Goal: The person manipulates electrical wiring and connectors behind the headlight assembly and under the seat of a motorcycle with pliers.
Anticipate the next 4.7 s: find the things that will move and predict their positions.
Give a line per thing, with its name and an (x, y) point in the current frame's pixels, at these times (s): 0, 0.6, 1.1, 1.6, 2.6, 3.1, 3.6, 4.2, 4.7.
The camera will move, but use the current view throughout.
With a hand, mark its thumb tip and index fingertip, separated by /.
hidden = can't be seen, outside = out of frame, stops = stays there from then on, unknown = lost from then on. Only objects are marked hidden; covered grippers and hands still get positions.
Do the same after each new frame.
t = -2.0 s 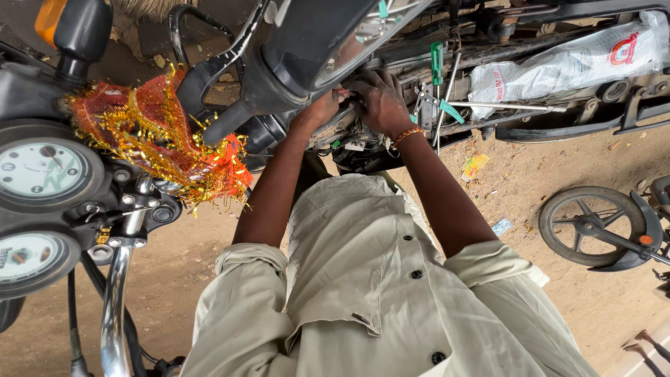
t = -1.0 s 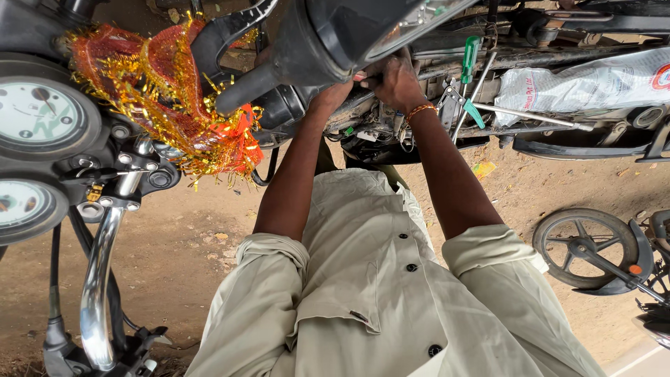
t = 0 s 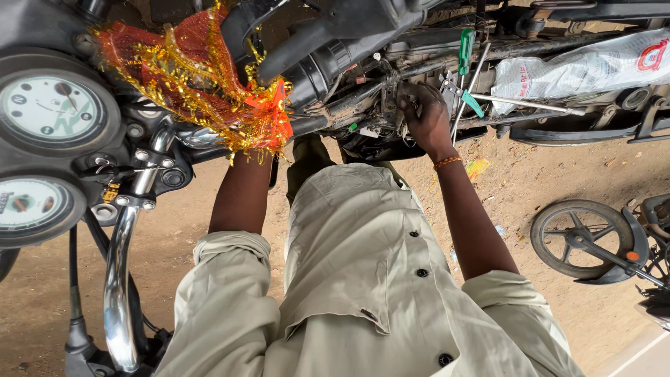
wire bundle with blue connectors: (410, 107) (422, 121) (443, 50) stops
left hand: (278, 83)/(283, 73) (269, 86)/(273, 76) (274, 109)/(279, 102) (271, 76)/(276, 74) (232, 50)/(233, 36) (257, 15)/outside (288, 41)/(262, 47) (372, 54)/(377, 33) (362, 87)/(360, 70)
right hand: (404, 102)/(406, 90) (424, 123)/(427, 113) (417, 134)/(421, 116) (404, 150)/(410, 142) (411, 137)/(412, 134) (432, 168)/(428, 168) (438, 158)/(435, 157) (444, 163)/(440, 162) (445, 161)/(445, 159)

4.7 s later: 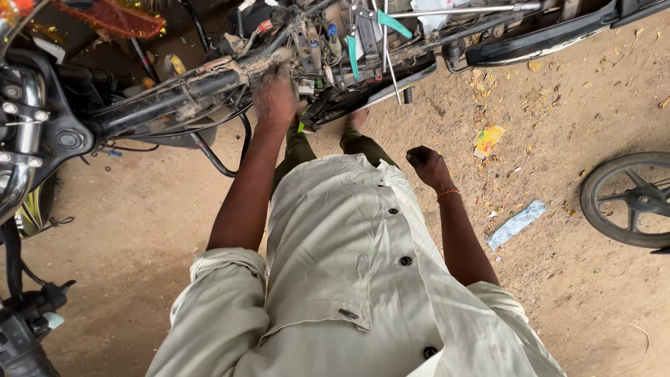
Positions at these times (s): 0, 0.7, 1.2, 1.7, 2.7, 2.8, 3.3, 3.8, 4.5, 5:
steel T-handle socket wrench: (452, 12) (452, 12) (452, 12) (452, 12) (452, 12) (452, 12) (452, 12) (452, 12) (452, 12) outside
left hand: (286, 84)/(280, 68) (282, 112)/(265, 96) (287, 137)/(279, 135) (282, 175)/(276, 179) (280, 204)/(281, 199) (284, 208)/(285, 202) (288, 228)/(289, 225) (281, 192)/(280, 198) (349, 46)/(330, 44) (364, 51)/(354, 48)
right hand: (407, 154)/(409, 152) (408, 32)/(407, 28) (368, 76)/(376, 74) (384, 68)/(383, 64) (442, 195)/(438, 193) (438, 181)/(433, 179) (432, 158)/(427, 153) (445, 146)/(446, 143) (458, 2)/outside outside

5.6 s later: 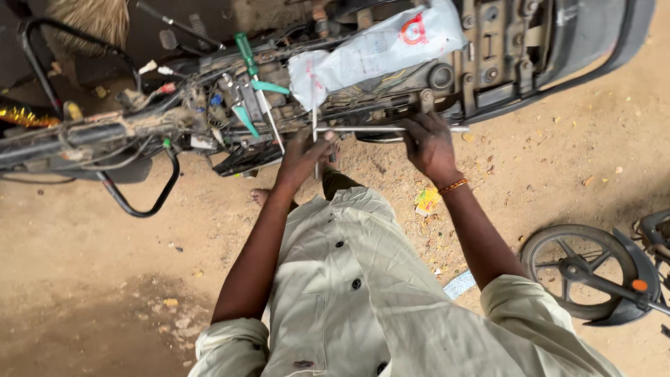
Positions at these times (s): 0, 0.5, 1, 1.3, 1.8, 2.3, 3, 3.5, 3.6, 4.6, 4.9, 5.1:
steel T-handle socket wrench: (377, 129) (379, 154) (398, 159) (417, 163) (421, 160) (459, 21) (472, 9) (483, 9) (468, 19) (368, 124) stops
white plastic packet with red logo: (377, 52) (345, 33) (344, 14) outside (466, 17) (517, 27) stops
wire bundle with blue connectors: (219, 111) (219, 111) (219, 111) (219, 111) (219, 111) (219, 111) (219, 111) (219, 111) (219, 111) (231, 147) (240, 141) (250, 140)
left hand: (329, 134)/(323, 131) (328, 65)/(321, 4) (323, 42)/(314, 7) outside (461, 20)/outside (302, 107)/(302, 114) (314, 144)/(307, 146) (297, 141)/(290, 143) (269, 136)/(264, 136) (287, 136)/(277, 124) (288, 142)/(286, 131) (294, 137)/(287, 128)
right hand: (401, 129)/(401, 122) (392, 169)/(394, 162) (401, 180)/(406, 175) (410, 187)/(415, 183) (421, 191)/(425, 190) (461, 70)/(464, 56) (476, 50)/(486, 38) (492, 67)/(506, 56) (484, 73)/(492, 68) (269, 139)/(272, 127) (278, 116)/(290, 116) (296, 111)/(296, 115)

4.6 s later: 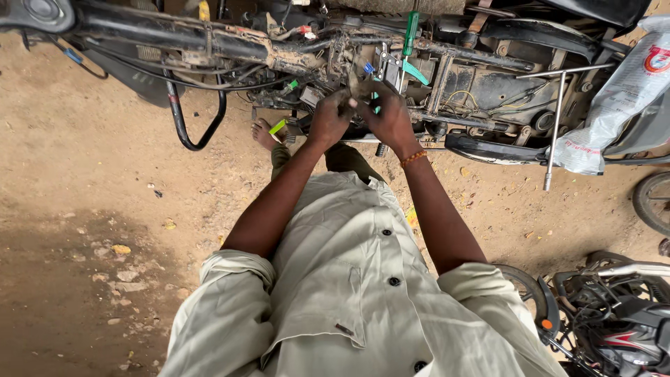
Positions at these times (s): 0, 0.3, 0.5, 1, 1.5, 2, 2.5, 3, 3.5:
wire bundle with blue connectors: (359, 92) (351, 90) (362, 93) (369, 97) (357, 96) (364, 97) (341, 89) (341, 82) (348, 71)
left hand: (352, 105)/(345, 89) (355, 112)/(352, 99) (361, 109)/(353, 97) (366, 113)/(359, 101) (358, 112)/(349, 104) (354, 125)/(351, 112) (338, 88)/(332, 104) (321, 89)/(325, 93) (316, 83)/(324, 85)
right hand: (361, 100)/(366, 89) (352, 81)/(360, 87) (376, 83)/(370, 88) (382, 79)/(381, 81) (359, 97)/(371, 99) (385, 74)/(385, 77) (342, 110)/(341, 102) (350, 88)/(354, 73) (354, 80)/(361, 69)

